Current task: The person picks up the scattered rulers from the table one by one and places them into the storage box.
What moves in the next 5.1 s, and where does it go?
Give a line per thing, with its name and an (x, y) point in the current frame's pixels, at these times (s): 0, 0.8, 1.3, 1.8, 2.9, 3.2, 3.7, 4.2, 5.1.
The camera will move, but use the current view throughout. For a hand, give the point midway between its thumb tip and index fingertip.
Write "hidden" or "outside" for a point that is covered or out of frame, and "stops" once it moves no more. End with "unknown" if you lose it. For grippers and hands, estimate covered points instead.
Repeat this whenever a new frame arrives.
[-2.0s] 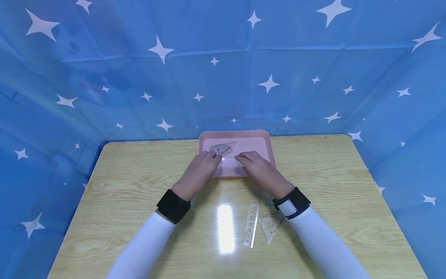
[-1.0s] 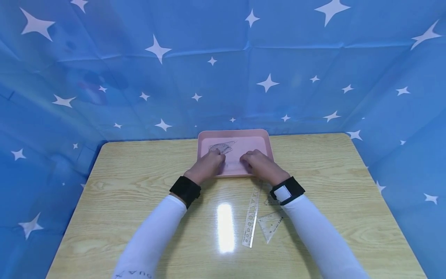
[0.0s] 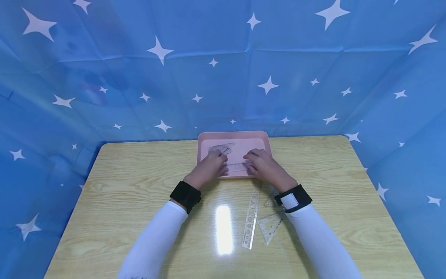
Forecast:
clear stencil ruler with shape cutouts: (251, 221) (251, 221) (251, 221) (250, 222) (250, 217) (248, 216) (245, 210) stops
left hand: (226, 165) (233, 183) (241, 202) (249, 222) (243, 214) (239, 214) (235, 206) (233, 198) (234, 201)
right hand: (244, 161) (258, 174) (256, 187) (255, 193) (253, 210) (252, 224) (257, 220) stops

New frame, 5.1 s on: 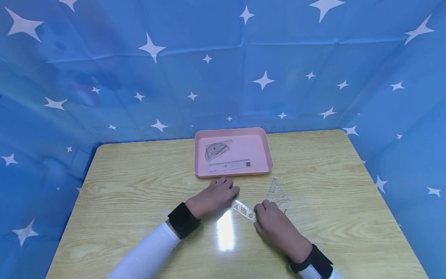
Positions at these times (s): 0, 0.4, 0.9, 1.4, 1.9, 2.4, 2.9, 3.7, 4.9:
clear stencil ruler with shape cutouts: (241, 208) (240, 208) (239, 207) (239, 202) (238, 187) (236, 172) (233, 161) (233, 157) (233, 154)
left hand: (233, 199) (232, 197) (229, 196) (226, 197) (223, 187) (220, 175) (218, 164) (220, 159) (219, 160)
right hand: (255, 215) (255, 212) (254, 211) (258, 199) (255, 180) (250, 167) (247, 156) (245, 151) (244, 149)

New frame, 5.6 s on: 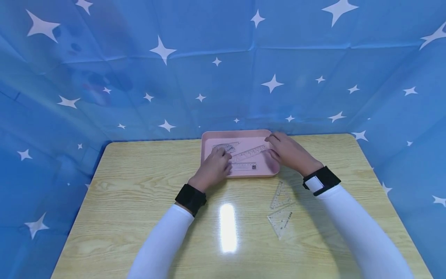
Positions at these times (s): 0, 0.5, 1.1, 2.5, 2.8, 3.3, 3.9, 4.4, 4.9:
narrow clear triangle ruler: (282, 197) (282, 197) (280, 198) (265, 203) (263, 203) (260, 203) (260, 199) stops
left hand: (230, 161) (233, 168) (237, 176) (253, 193) (252, 195) stops
right hand: (265, 146) (279, 157) (280, 186) (261, 204) (259, 202) (259, 197) stops

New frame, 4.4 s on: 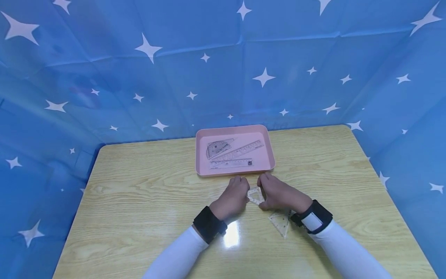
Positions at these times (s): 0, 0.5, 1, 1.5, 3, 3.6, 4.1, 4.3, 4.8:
narrow clear triangle ruler: (255, 195) (255, 194) (252, 189) (242, 176) (225, 148) (221, 145) stops
left hand: (246, 196) (247, 193) (246, 184) (236, 171) (217, 146) (216, 147) (216, 150) stops
right hand: (258, 196) (258, 194) (256, 185) (248, 174) (230, 147) (247, 144) (274, 155) (279, 160) (288, 178)

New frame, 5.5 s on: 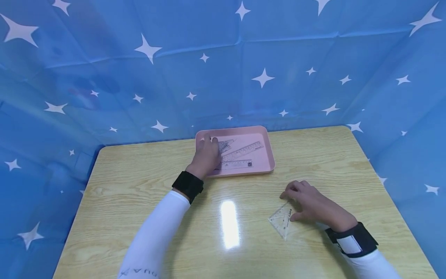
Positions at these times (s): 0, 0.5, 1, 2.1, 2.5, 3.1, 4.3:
wide clear triangle ruler: (282, 219) (279, 218) (272, 211) (263, 200) stops
left hand: (217, 148) (239, 163) (250, 190) (254, 197) (256, 196) (257, 198) (258, 193)
right hand: (283, 207) (279, 206) (276, 203) (271, 198) stops

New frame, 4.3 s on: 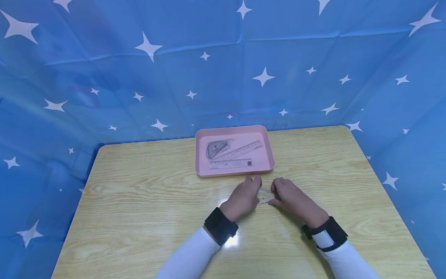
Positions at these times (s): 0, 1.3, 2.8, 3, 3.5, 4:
wide clear triangle ruler: (264, 195) (259, 189) (234, 152) (231, 149) (227, 144) (225, 144)
left hand: (258, 192) (254, 186) (227, 151) (225, 150) (220, 145) (219, 149)
right hand: (269, 196) (265, 187) (242, 149) (240, 147) (235, 140) (232, 139)

